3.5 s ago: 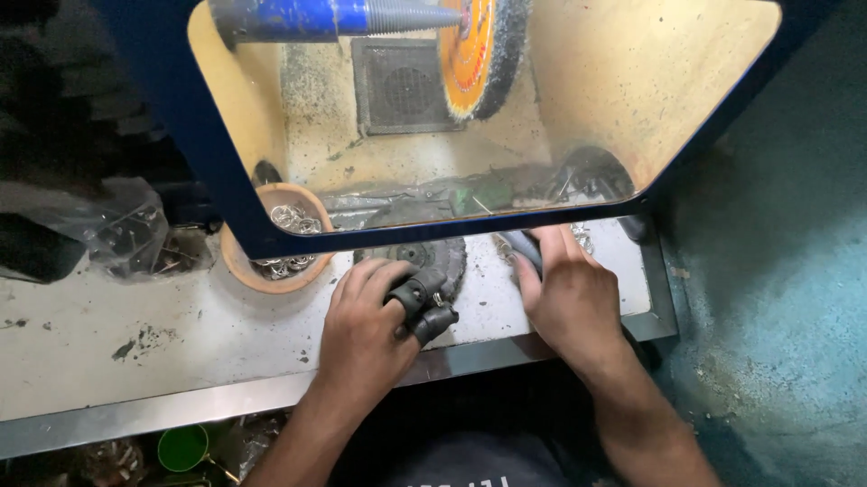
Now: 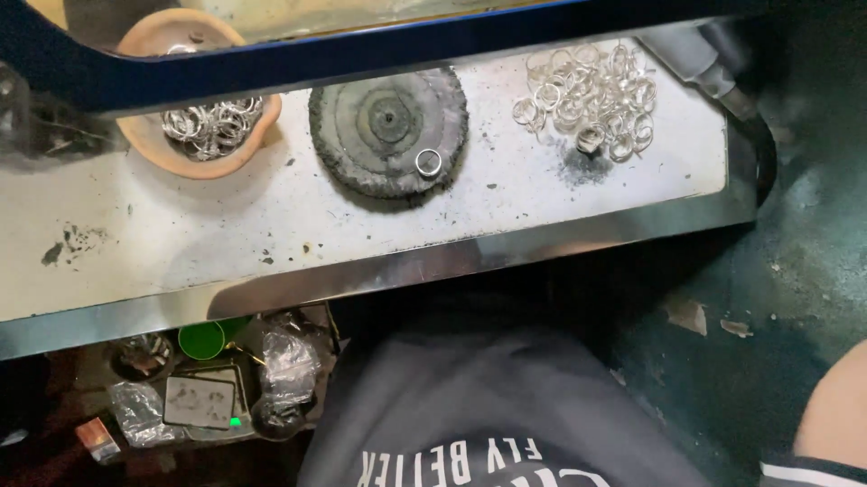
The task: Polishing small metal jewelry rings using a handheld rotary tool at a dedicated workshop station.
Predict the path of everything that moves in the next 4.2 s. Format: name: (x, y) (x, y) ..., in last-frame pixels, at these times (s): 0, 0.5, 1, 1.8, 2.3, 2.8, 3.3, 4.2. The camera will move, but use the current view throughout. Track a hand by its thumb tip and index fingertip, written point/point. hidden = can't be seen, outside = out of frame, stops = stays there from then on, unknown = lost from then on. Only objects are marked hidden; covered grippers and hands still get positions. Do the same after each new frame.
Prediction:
gray handheld rotary tool: (684, 57) (684, 57) (684, 57) (684, 57) (684, 57) (684, 57) (684, 57) (687, 83)
small silver ring: (428, 162) (428, 162) (428, 162) (442, 185) (441, 196) (443, 193) (438, 193) (439, 187)
right hand: (698, 316)/(699, 307) (782, 418)/(778, 385) (498, 191)/(509, 172) (446, 180)/(460, 153) (453, 189)/(475, 145) (563, 149)/(620, 69) (540, 168)/(559, 77) (648, 65)/(690, 41)

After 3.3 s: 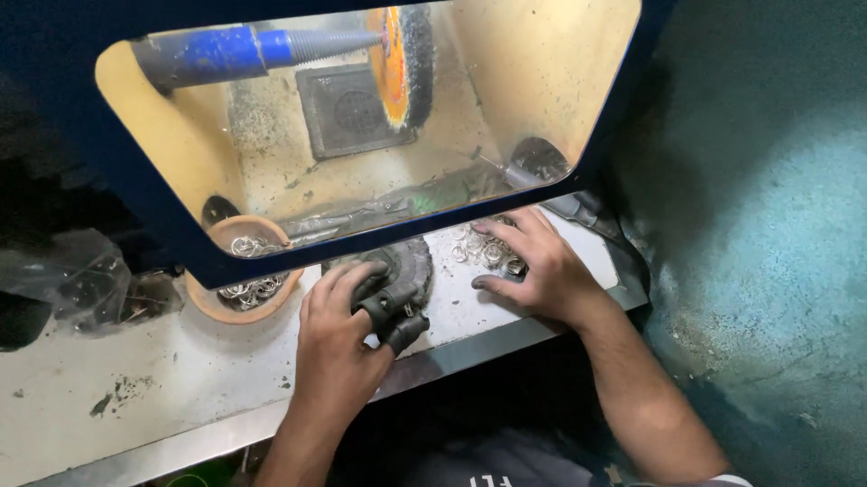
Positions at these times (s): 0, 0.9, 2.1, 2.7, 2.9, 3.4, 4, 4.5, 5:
gray handheld rotary tool: (558, 202) (556, 222) (547, 218) (524, 242) (517, 239) (509, 288) (499, 295) (476, 298) (478, 298)
small silver ring: (408, 310) (408, 306) (439, 260) (439, 261) (440, 261) (409, 306) stops
left hand: (421, 326)/(403, 292) (424, 325)/(396, 285) (456, 276)/(442, 246) (451, 277)/(439, 243) (446, 274)/(429, 216) (424, 322)/(401, 293) (412, 318)/(386, 308) (421, 316)/(405, 293) (420, 313)/(407, 292)
right hand: (479, 284)/(478, 226) (529, 215)/(547, 201) (525, 222)/(551, 221) (513, 249)/(526, 225) (505, 245)/(513, 217) (497, 298)/(504, 263) (474, 309)/(494, 280) (449, 313)/(463, 278) (452, 312)/(465, 279)

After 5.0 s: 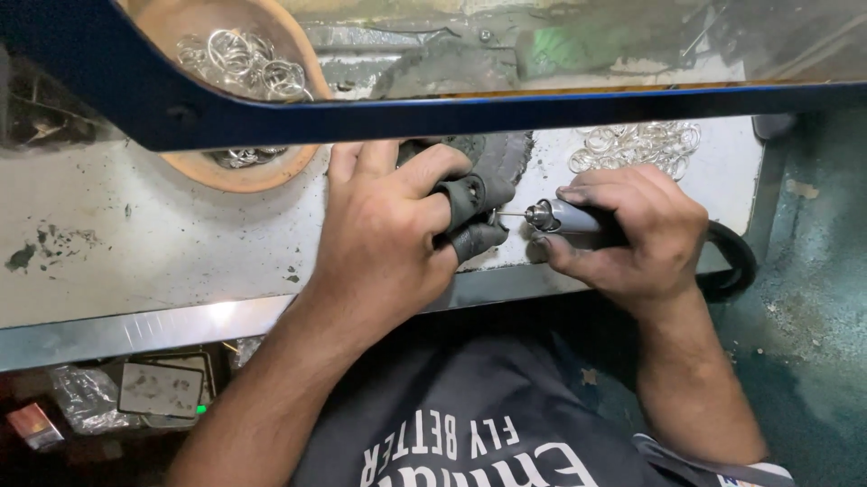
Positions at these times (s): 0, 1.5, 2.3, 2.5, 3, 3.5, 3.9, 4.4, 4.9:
left hand: (500, 231)/(493, 198) (503, 227)/(484, 202) (501, 232)/(494, 200) (501, 231)/(493, 203) (499, 239)/(488, 205) (501, 239)/(480, 209) (502, 239)/(495, 203) (502, 239)/(490, 203) (502, 240)/(486, 205)

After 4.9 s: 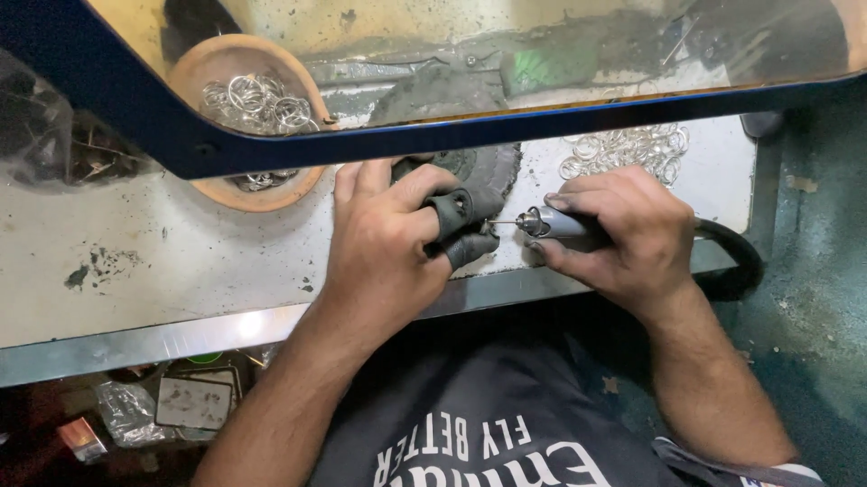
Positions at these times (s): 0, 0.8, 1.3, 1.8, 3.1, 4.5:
gray handheld rotary tool: (566, 225) (562, 226) (561, 225) (562, 229) (653, 220) (653, 230)
small silver ring: (486, 226) (486, 227) (486, 227) (485, 230) (484, 224) (462, 168)
left hand: (497, 246)/(479, 214) (497, 245)/(481, 212) (497, 244)/(485, 212) (496, 246)/(481, 215) (494, 247)/(451, 217) (456, 184)/(486, 181)
right hand: (531, 240)/(555, 199) (523, 242)/(552, 199) (524, 241)/(551, 201) (531, 245)/(554, 204) (606, 243)/(674, 199) (612, 234)/(662, 205)

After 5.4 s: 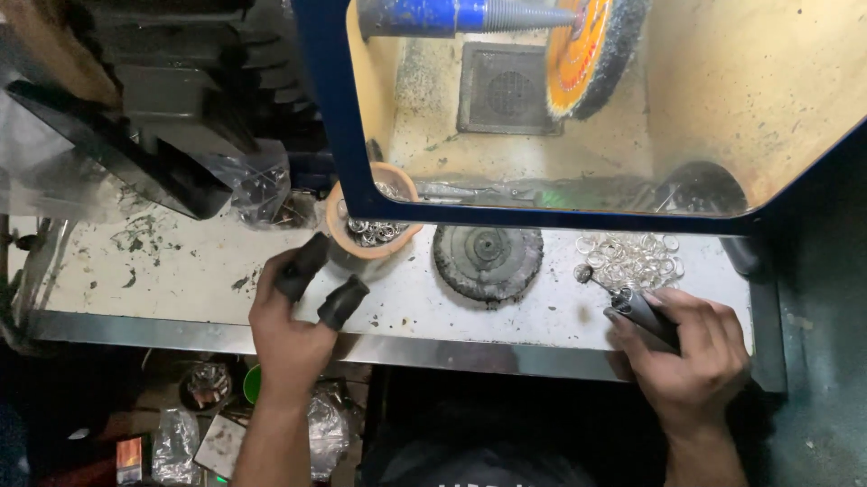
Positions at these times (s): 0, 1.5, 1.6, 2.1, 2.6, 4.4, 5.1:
gray handheld rotary tool: (646, 317) (726, 312) (724, 312) (724, 310) (723, 309) (722, 305) (725, 241)
left hand: (357, 290)/(320, 247) (322, 308)/(326, 291) (320, 308)/(324, 290) (323, 312)/(321, 287) (307, 316)/(294, 298) (345, 346)/(317, 320) (387, 343)/(363, 316)
right hand: (609, 320)/(653, 302) (688, 308)/(724, 287) (688, 309)/(723, 287) (697, 310)/(726, 283) (696, 310)/(724, 286) (685, 300)/(723, 275) (690, 230)/(716, 204)

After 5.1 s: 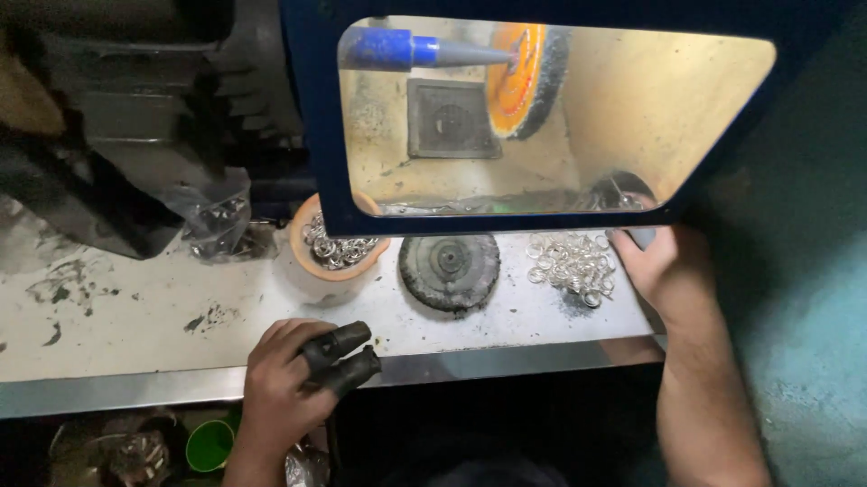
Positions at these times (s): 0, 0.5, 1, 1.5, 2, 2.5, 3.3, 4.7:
gray handheld rotary tool: (639, 235) (630, 238) (635, 243) (640, 307) (631, 304) (575, 302) (499, 264) (395, 380)
small silver ring: hidden hidden hidden hidden (594, 308) (540, 310) (481, 277) (462, 276)
left hand: (359, 361)/(333, 336) (370, 366)/(356, 332) (368, 370)/(359, 335) (370, 366)/(359, 332) (369, 357)/(355, 330) (382, 360)/(367, 337) (381, 356)/(365, 329) (387, 362)/(391, 323)
right hand: (612, 229)/(628, 206) (601, 241)/(616, 216) (608, 244)/(625, 221) (607, 313)/(617, 289) (603, 311)/(619, 300) (549, 313)/(563, 289) (488, 277)/(513, 270) (448, 340)/(451, 312)

